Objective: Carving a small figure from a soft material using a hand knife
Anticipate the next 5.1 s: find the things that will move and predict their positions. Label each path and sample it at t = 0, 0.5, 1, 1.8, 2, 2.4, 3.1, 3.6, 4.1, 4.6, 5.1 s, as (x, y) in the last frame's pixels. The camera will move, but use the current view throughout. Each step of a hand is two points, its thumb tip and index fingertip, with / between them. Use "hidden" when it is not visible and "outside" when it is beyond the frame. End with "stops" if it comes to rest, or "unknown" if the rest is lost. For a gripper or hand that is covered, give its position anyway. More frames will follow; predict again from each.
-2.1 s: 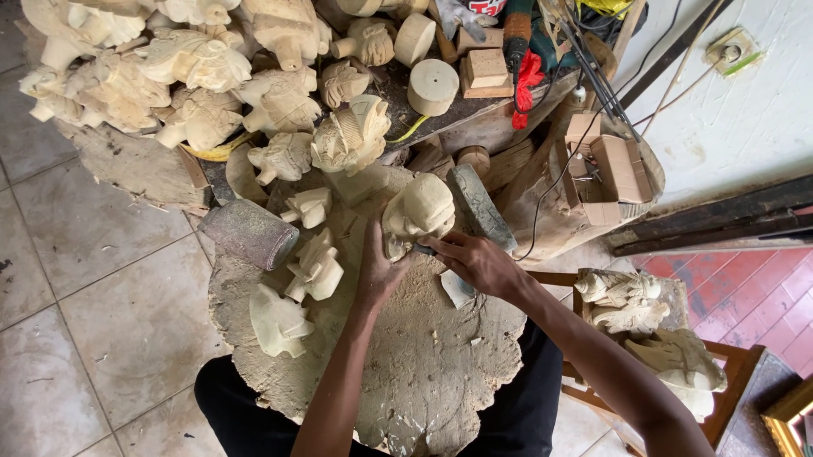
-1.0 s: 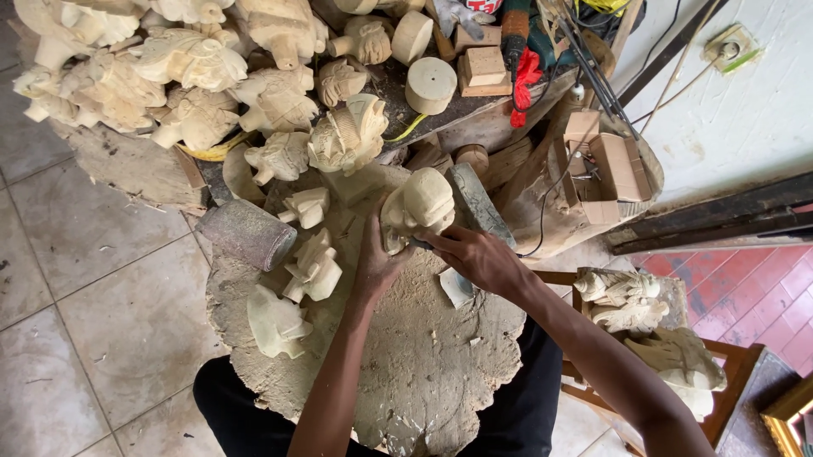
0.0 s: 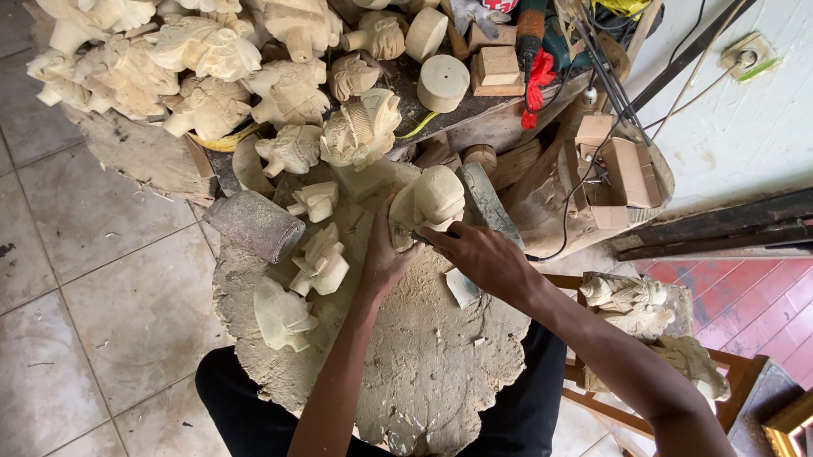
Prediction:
dark corded rotary carving tool: (433, 239) (435, 238) (434, 240) (433, 242) (434, 244) (435, 249) (436, 251) (439, 248) (436, 258) stops
right hand: (440, 248)/(422, 231) (439, 247)/(422, 233) (437, 249)/(420, 234) (441, 250)/(423, 236) (443, 252)/(425, 239) (441, 254)/(424, 240) (447, 259)/(430, 246) (451, 258)/(438, 241) (442, 269)/(432, 251) (440, 263)/(428, 243) (435, 265)/(427, 248)

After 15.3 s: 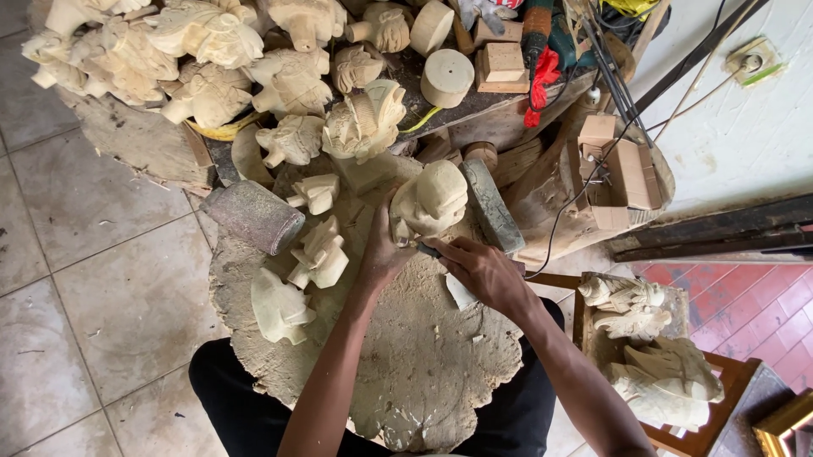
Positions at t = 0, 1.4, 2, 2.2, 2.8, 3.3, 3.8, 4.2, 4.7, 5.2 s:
right hand: (448, 261)/(434, 252) (445, 259)/(429, 246) (443, 260)/(431, 240) (443, 261)/(431, 242) (440, 259)/(430, 239) (442, 258)/(434, 238) (443, 261)/(432, 239) (444, 259)/(432, 239) (443, 258)/(430, 239) (442, 254)/(428, 233)

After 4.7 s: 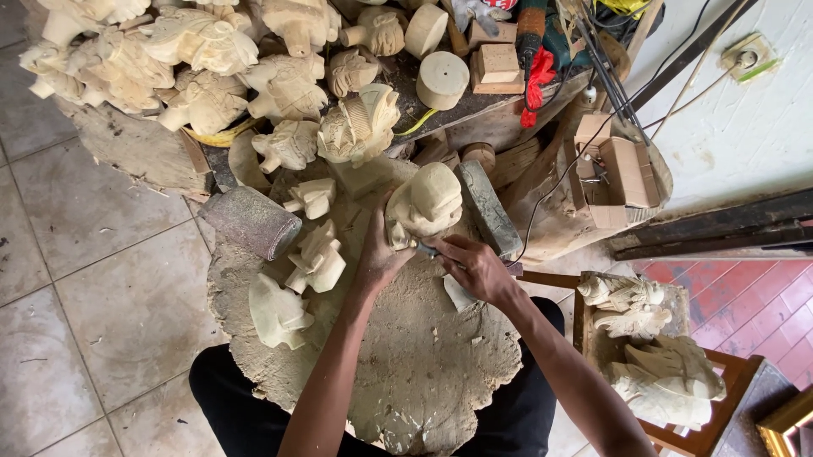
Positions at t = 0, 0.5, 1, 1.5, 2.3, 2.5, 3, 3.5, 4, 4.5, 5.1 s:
right hand: (439, 260)/(426, 241) (438, 256)/(423, 235) (436, 259)/(420, 240) (437, 252)/(421, 233) (438, 252)/(423, 236) (440, 252)/(424, 238) (441, 251)/(425, 236) (444, 251)/(426, 237) (436, 245)/(420, 225) (442, 253)/(429, 234) (436, 259)/(423, 237)

